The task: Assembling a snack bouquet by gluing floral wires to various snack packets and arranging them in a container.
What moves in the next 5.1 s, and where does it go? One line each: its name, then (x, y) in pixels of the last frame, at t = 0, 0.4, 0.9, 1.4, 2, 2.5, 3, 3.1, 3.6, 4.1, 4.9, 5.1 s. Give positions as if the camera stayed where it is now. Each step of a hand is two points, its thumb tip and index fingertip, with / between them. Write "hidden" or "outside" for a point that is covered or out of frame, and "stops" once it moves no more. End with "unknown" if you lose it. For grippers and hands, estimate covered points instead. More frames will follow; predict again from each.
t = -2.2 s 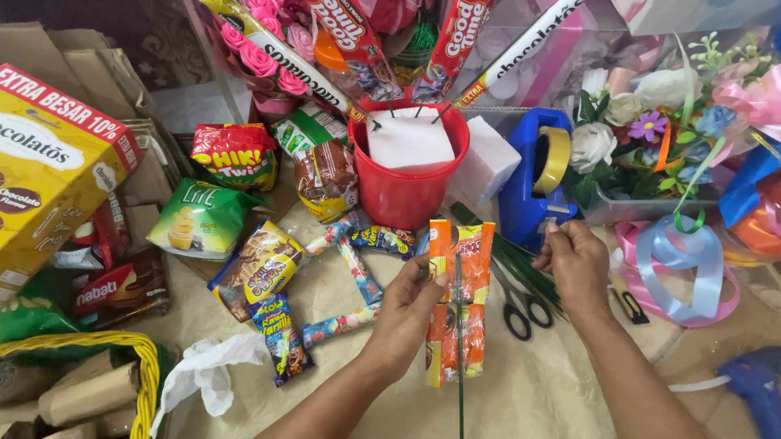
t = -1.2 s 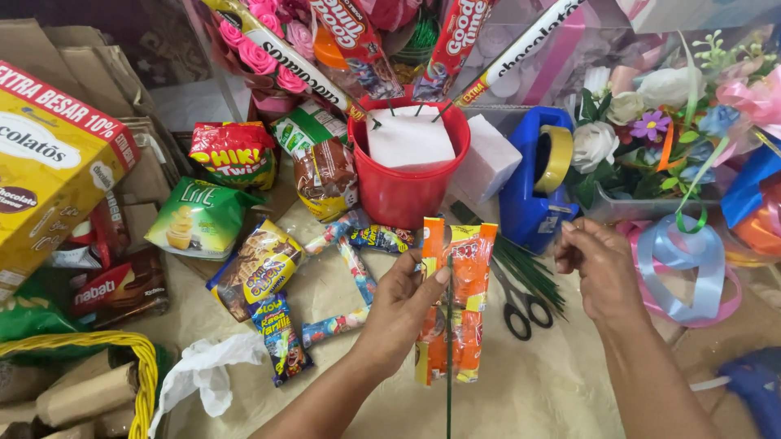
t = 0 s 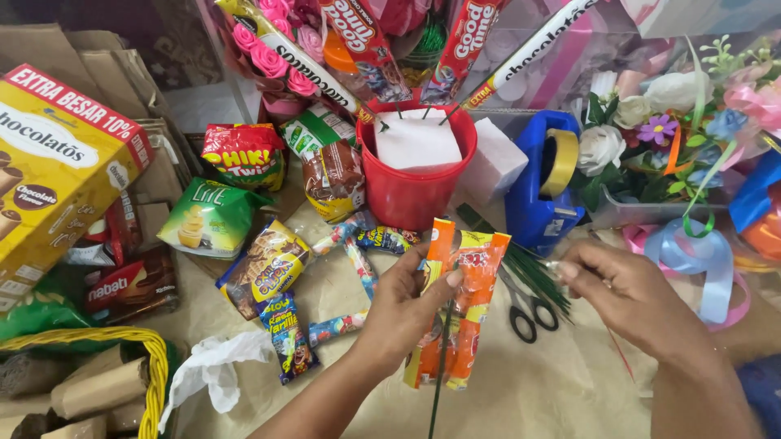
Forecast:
orange Better snack packets on a green floral wire: (454, 305) (451, 321) (446, 321) (448, 317) (455, 288) (400, 232) (432, 203) (435, 199) (419, 213) (410, 217) (451, 264) (453, 269)
left hand: (458, 272)/(456, 245) (476, 290)/(471, 276) (466, 288)/(467, 282) (467, 305)/(473, 268) (450, 285)/(455, 234) (387, 234)/(385, 198) (412, 260)/(408, 195) (430, 272)/(428, 208) (423, 255)/(425, 217) (396, 236)/(408, 212) (441, 262)/(457, 239) (445, 264)/(461, 245)
right hand: (561, 266)/(568, 288) (522, 283)/(524, 290) (486, 293)/(506, 302) (488, 300)/(504, 308) (504, 287)/(487, 281) (485, 357)/(468, 360) (505, 331)/(498, 353) (505, 329)/(496, 348) (492, 342)/(480, 354) (505, 335)/(500, 348) (481, 294)/(468, 295) (517, 300)/(498, 293)

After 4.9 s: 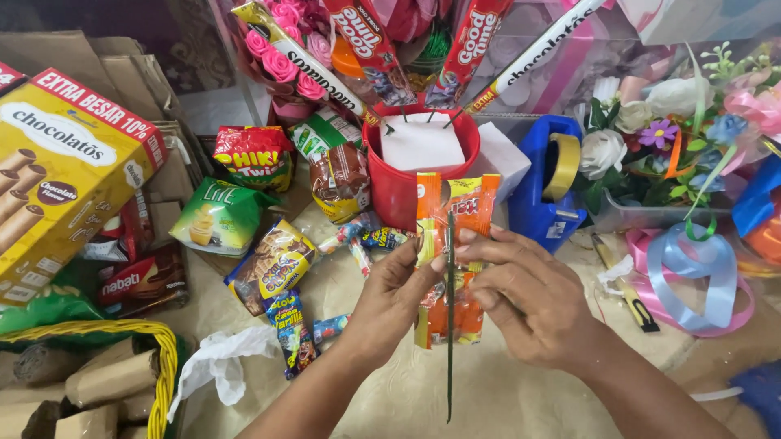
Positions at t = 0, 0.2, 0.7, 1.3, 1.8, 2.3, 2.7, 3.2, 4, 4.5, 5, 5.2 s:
orange Better snack packets on a green floral wire: (453, 261) (456, 266) (459, 270) (459, 271) (457, 266) (463, 266) (460, 264) (464, 265) (461, 261) (460, 255) (453, 239) (447, 229)
left hand: (444, 258)/(459, 237) (447, 262)/(463, 243) (449, 263)/(466, 250) (452, 282)/(470, 258) (446, 282)/(463, 256) (451, 304)/(470, 254) (451, 296)/(467, 254) (457, 297)/(470, 254) (458, 296)/(467, 240) (476, 332)/(463, 224) (469, 310)/(446, 216) (465, 301)/(442, 213)
right hand: (482, 289)/(470, 291) (517, 294)/(498, 288) (512, 269)/(493, 271) (504, 294)/(526, 307) (497, 388)/(527, 400) (516, 352)/(527, 366) (496, 371)/(501, 382) (479, 359)/(499, 361) (476, 338)/(489, 338) (486, 327)/(501, 331) (476, 320)/(502, 297) (471, 312)/(530, 299)

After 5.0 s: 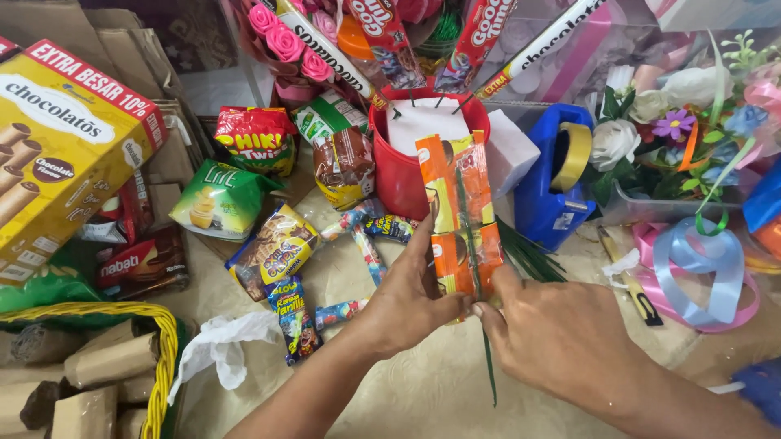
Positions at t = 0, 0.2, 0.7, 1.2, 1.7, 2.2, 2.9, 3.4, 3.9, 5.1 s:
orange Better snack packets on a green floral wire: (461, 228) (455, 218) (459, 222) (416, 204) (414, 210) (418, 214) (369, 189) (382, 191) (422, 203) (395, 217)
left hand: (477, 301)/(455, 205) (475, 291)/(452, 201) (481, 297)/(466, 224) (458, 257)/(419, 195) (468, 268)/(421, 233) (473, 273)/(423, 239) (429, 240)/(371, 182) (440, 251)/(390, 195) (467, 273)/(429, 205) (379, 219)/(386, 183)
right hand: (482, 311)/(509, 288) (477, 303)/(538, 291) (493, 291)/(519, 312) (523, 313)/(522, 290) (488, 301)/(491, 308) (493, 315)/(498, 316) (611, 268)/(613, 275) (586, 228)/(594, 232) (568, 236)/(596, 241) (468, 306)/(457, 320)

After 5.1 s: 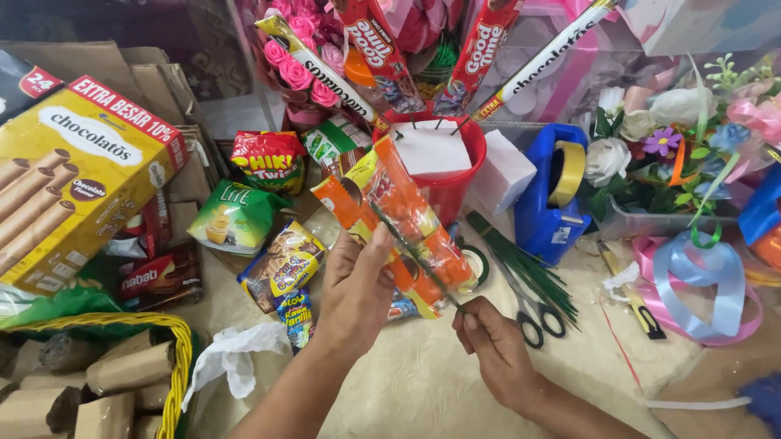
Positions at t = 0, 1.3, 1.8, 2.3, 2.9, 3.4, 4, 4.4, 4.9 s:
orange Better snack packets on a green floral wire: (398, 230) (449, 301) (465, 314) stops
left hand: (381, 232)/(388, 198) (467, 278)/(467, 272) (469, 281)/(482, 279) (471, 285)/(481, 286) (473, 284)/(479, 294) (475, 284)/(479, 298) (476, 283)/(478, 297) (473, 282)/(483, 281) (472, 284)/(483, 279)
right hand: (469, 317)/(459, 331) (548, 317)/(533, 300) (689, 285)/(678, 288) (585, 213)/(580, 219) (577, 197)/(576, 214) (574, 231)/(570, 248) (557, 236)/(560, 253) (562, 238)/(565, 262) (564, 243)/(574, 266)

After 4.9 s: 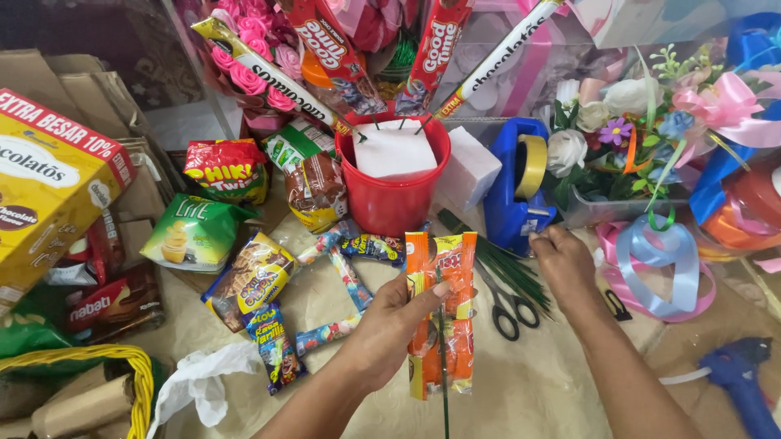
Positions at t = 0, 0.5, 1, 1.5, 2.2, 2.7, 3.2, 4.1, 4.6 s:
orange Better snack packets on a green floral wire: (441, 315) (444, 318) (447, 321) (446, 321) (441, 306) (418, 275) (411, 223) (333, 160) (398, 86)
left hand: (446, 285)/(457, 279) (433, 270)/(437, 272) (464, 314)/(465, 285) (455, 293)/(457, 283) (449, 290)/(452, 253) (406, 264)/(412, 239) (377, 278)/(395, 222) (420, 248)/(404, 217) (431, 208)/(421, 182)
right hand: (534, 235)/(545, 257) (485, 325)/(516, 331) (457, 318)/(493, 324) (454, 315)/(478, 315) (442, 351)/(450, 265) (523, 288)/(459, 302) (489, 309)/(474, 324) (412, 238)/(400, 240) (408, 214)/(416, 220)

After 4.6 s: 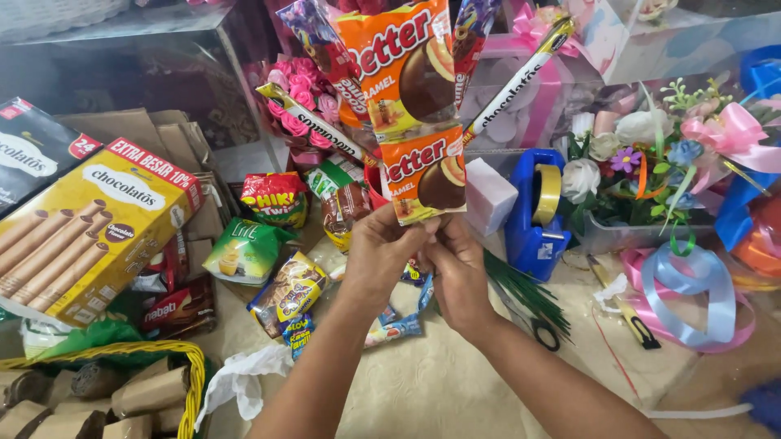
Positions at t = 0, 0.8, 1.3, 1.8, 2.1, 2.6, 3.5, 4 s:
orange Better snack packets on a green floral wire: (412, 126) (429, 93) (422, 75) (415, 58) (412, 49) (408, 51) (406, 56) (407, 58)
left hand: (442, 228)/(435, 206) (421, 186)/(423, 171) (392, 176)/(382, 148) (395, 181)/(390, 159) (398, 185)/(394, 163) (403, 184)/(402, 166) (430, 178)/(420, 149) (431, 177)/(416, 150)
right hand: (422, 234)/(429, 239) (439, 38)/(428, 42) unknown

